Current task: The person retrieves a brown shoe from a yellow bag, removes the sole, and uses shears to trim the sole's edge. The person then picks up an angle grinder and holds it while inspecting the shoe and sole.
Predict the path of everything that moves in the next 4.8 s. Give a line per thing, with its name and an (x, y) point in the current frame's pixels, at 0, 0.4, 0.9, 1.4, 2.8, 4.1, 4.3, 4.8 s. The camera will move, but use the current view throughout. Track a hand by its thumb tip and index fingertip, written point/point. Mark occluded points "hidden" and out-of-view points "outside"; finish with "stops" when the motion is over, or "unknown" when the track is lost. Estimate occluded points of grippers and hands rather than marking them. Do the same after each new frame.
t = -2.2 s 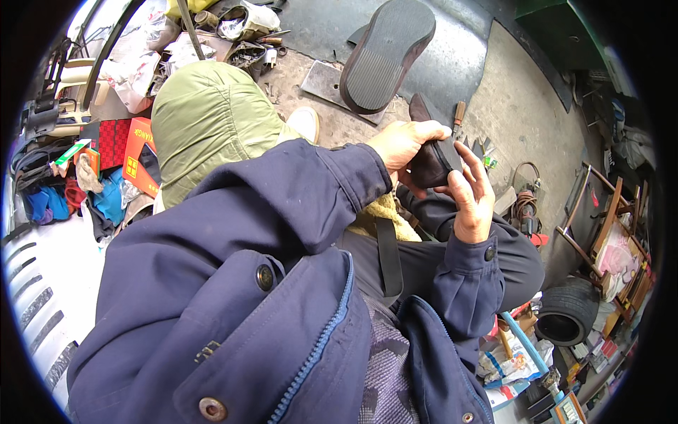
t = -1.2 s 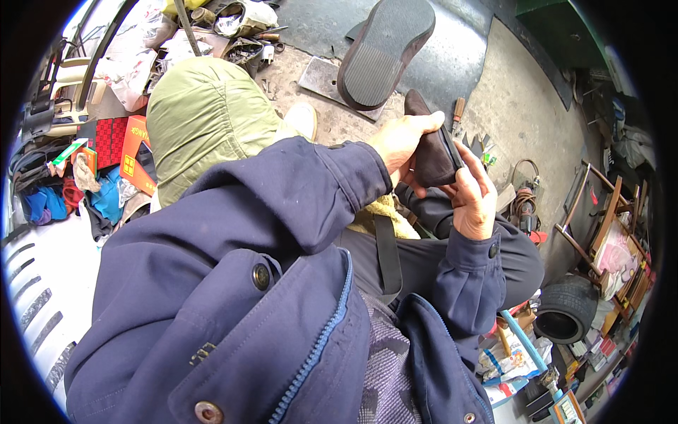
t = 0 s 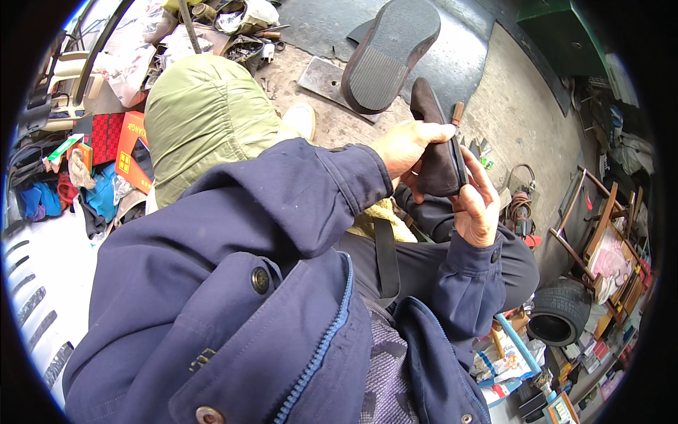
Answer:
brown suede shoe with black sole: (439, 148) (434, 150) (439, 144) (461, 111) (444, 138) (451, 167) (447, 166) (432, 167)
left hand: (451, 126)/(454, 150) (447, 126)/(451, 147) (443, 122)/(456, 145) (453, 147)/(461, 135) (427, 124)/(446, 144) (422, 138)/(420, 162) (426, 171)/(441, 132) (438, 176)/(445, 149)
right hand: (463, 188)/(462, 148) (459, 183)/(457, 147) (452, 188)/(461, 142) (440, 199)/(475, 141) (454, 177)/(461, 141) (465, 178)/(472, 172) (461, 177)/(469, 173) (445, 179)/(456, 169)

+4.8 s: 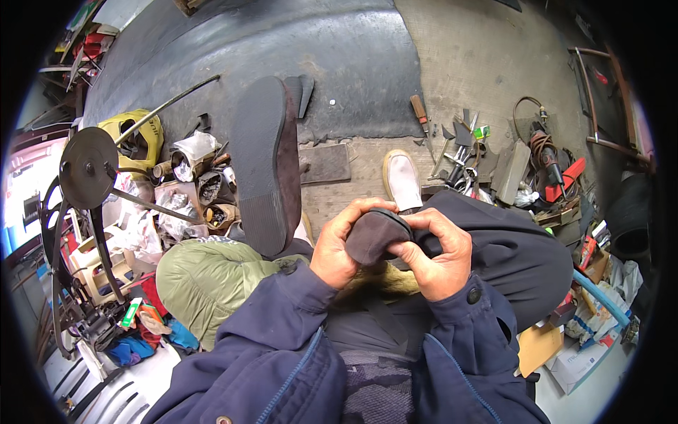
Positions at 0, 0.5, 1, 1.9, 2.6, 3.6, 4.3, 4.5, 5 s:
brown suede shoe with black sole: (378, 237) (369, 227) (367, 234) (385, 245) (396, 257) (398, 245) stops
left hand: (390, 240)/(388, 204) (360, 206)/(372, 202) (352, 206)/(372, 200) (396, 241)/(393, 222) (412, 265)/(402, 230) (401, 242)/(378, 219) (402, 243)/(379, 223) (402, 243)/(382, 217) (402, 247)/(393, 221)
right hand: (395, 243)/(405, 223) (402, 240)/(394, 207) (411, 236)/(391, 207) (399, 257)/(409, 219) (401, 273)/(411, 232) (432, 263)/(435, 225) (427, 261)/(433, 225) (423, 264)/(431, 224) (413, 262)/(421, 224)

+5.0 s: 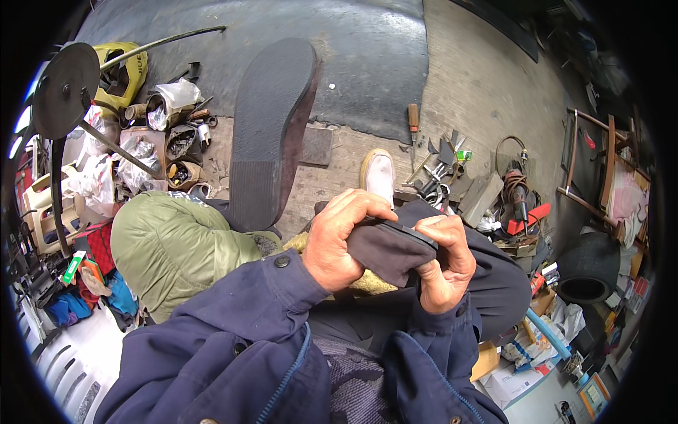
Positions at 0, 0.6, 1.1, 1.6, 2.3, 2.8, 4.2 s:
brown suede shoe with black sole: (390, 247) (389, 248) (386, 249) (385, 250) (387, 263) (376, 239) (424, 176)
left hand: (390, 246)/(389, 219) (390, 262)/(393, 219) (387, 260)/(383, 224) (391, 253)/(388, 217) (393, 270)/(390, 234) (398, 292)/(405, 280) (389, 239)/(391, 200)
right hand: (408, 263)/(417, 229) (395, 256)/(406, 223) (390, 255)/(401, 223) (394, 253)/(404, 222) (391, 279)/(406, 249) (442, 273)/(390, 249) (407, 238)/(413, 204)

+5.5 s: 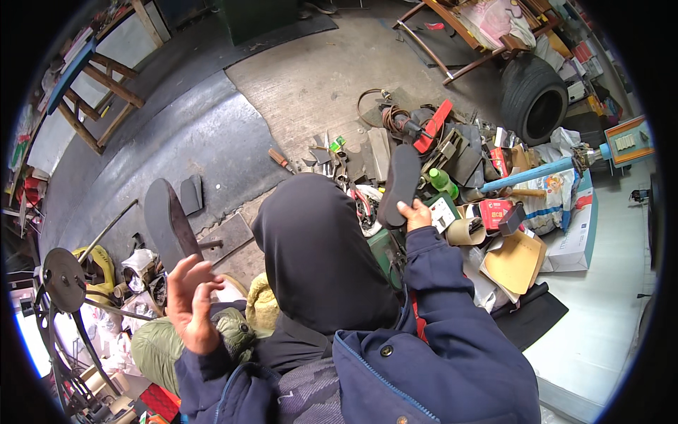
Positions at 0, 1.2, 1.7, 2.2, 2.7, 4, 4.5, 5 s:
brown suede shoe with black sole: (400, 184) (385, 187) (385, 187) hidden hidden hidden hidden hidden
large metal shears: hidden (396, 259) (403, 263) (456, 144) (226, 189) (271, 266) stops
black ribbed rubber heel piece: (178, 258) (178, 258) (178, 258) (177, 265) (177, 268) (195, 262) (206, 267) (207, 268)
left hand: (203, 286)/(191, 256) (156, 276)/(139, 259) (174, 274)/(146, 256) (205, 264)/(161, 253) (203, 267)/(167, 258) (211, 257)/(222, 251) (221, 259)/(232, 251) (224, 262)/(233, 248)
right hand: (397, 203)/(399, 195) (408, 265)/(413, 259) (407, 281)/(413, 267) (420, 157)/(427, 130) (218, 224)/(216, 205) (271, 287)/(281, 284) (268, 288)/(283, 280) (267, 288)/(280, 278)

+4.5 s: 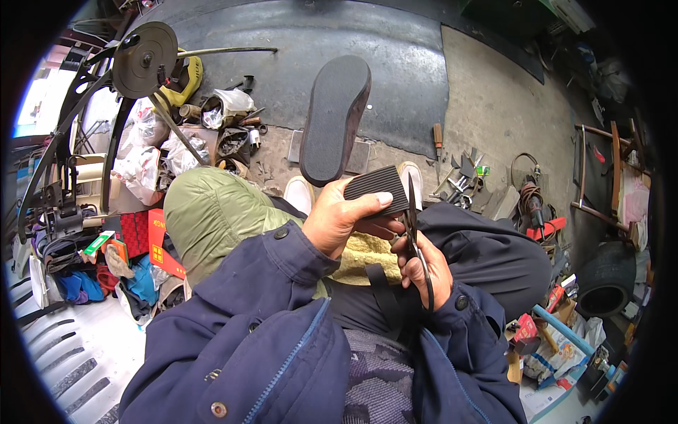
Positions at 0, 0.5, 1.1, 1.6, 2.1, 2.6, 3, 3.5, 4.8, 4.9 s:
large metal shears: (413, 233) (415, 233) (414, 234) (405, 235) (398, 232) (395, 232) (397, 231) (406, 232) (412, 235) (412, 233)
black ribbed rubber heel piece: (376, 192) (378, 194) (379, 195) (392, 200) (390, 201) (388, 202) (387, 204) (389, 205) (380, 204) (380, 204)
left hand: (388, 196)/(394, 194) (391, 201)/(396, 192) (392, 203)/(398, 197) (387, 210)/(396, 204) (380, 210)/(389, 205) (379, 209)/(384, 205) (378, 211)/(385, 207) (388, 209)/(392, 205) stops
right hand: (409, 260)/(398, 251) (409, 260)/(398, 247) (400, 259)/(398, 240) (381, 255)/(408, 240) (378, 252)/(408, 251) (377, 253)/(406, 251) (377, 251)/(404, 249) (389, 244)/(400, 243) (402, 249)/(393, 240) (401, 248)/(394, 241)

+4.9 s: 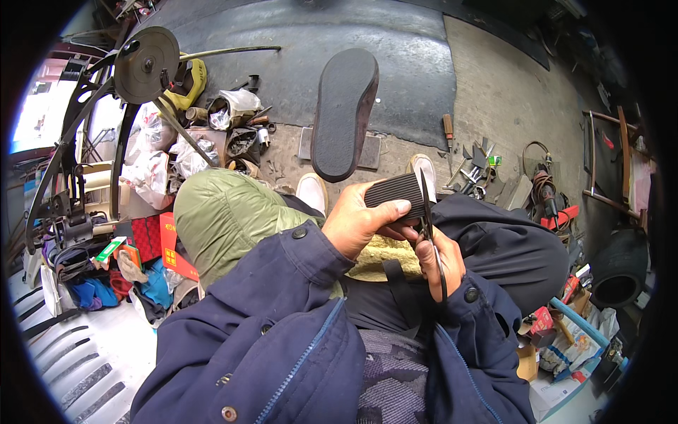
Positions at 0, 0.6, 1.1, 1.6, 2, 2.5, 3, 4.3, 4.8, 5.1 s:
large metal shears: (428, 226) (430, 226) (429, 225) (430, 226) (427, 224) (457, 210) (597, 301) (470, 289) (472, 285) (458, 292)
black ribbed rubber heel piece: (395, 197) (398, 202) (397, 202) (400, 207) (399, 207) (396, 195) (380, 187) (240, 109) (229, 123) (232, 121)
left hand: (408, 204)/(412, 200) (410, 208)/(414, 204) (409, 209)/(414, 204) (407, 214)/(413, 207) (408, 215)/(414, 210) (402, 203)/(410, 200) (361, 164)/(386, 178) (238, 113)/(234, 84) (219, 114)/(223, 105) (225, 112)/(230, 101)
right hand: (418, 242)/(410, 235) (413, 241)/(413, 236) (411, 239)/(412, 236) (410, 239)/(418, 238) (408, 238)/(417, 240) (435, 216)/(436, 226) (600, 284)/(605, 262) (463, 299)/(465, 303) (460, 293)/(465, 295) (473, 286)/(481, 290)

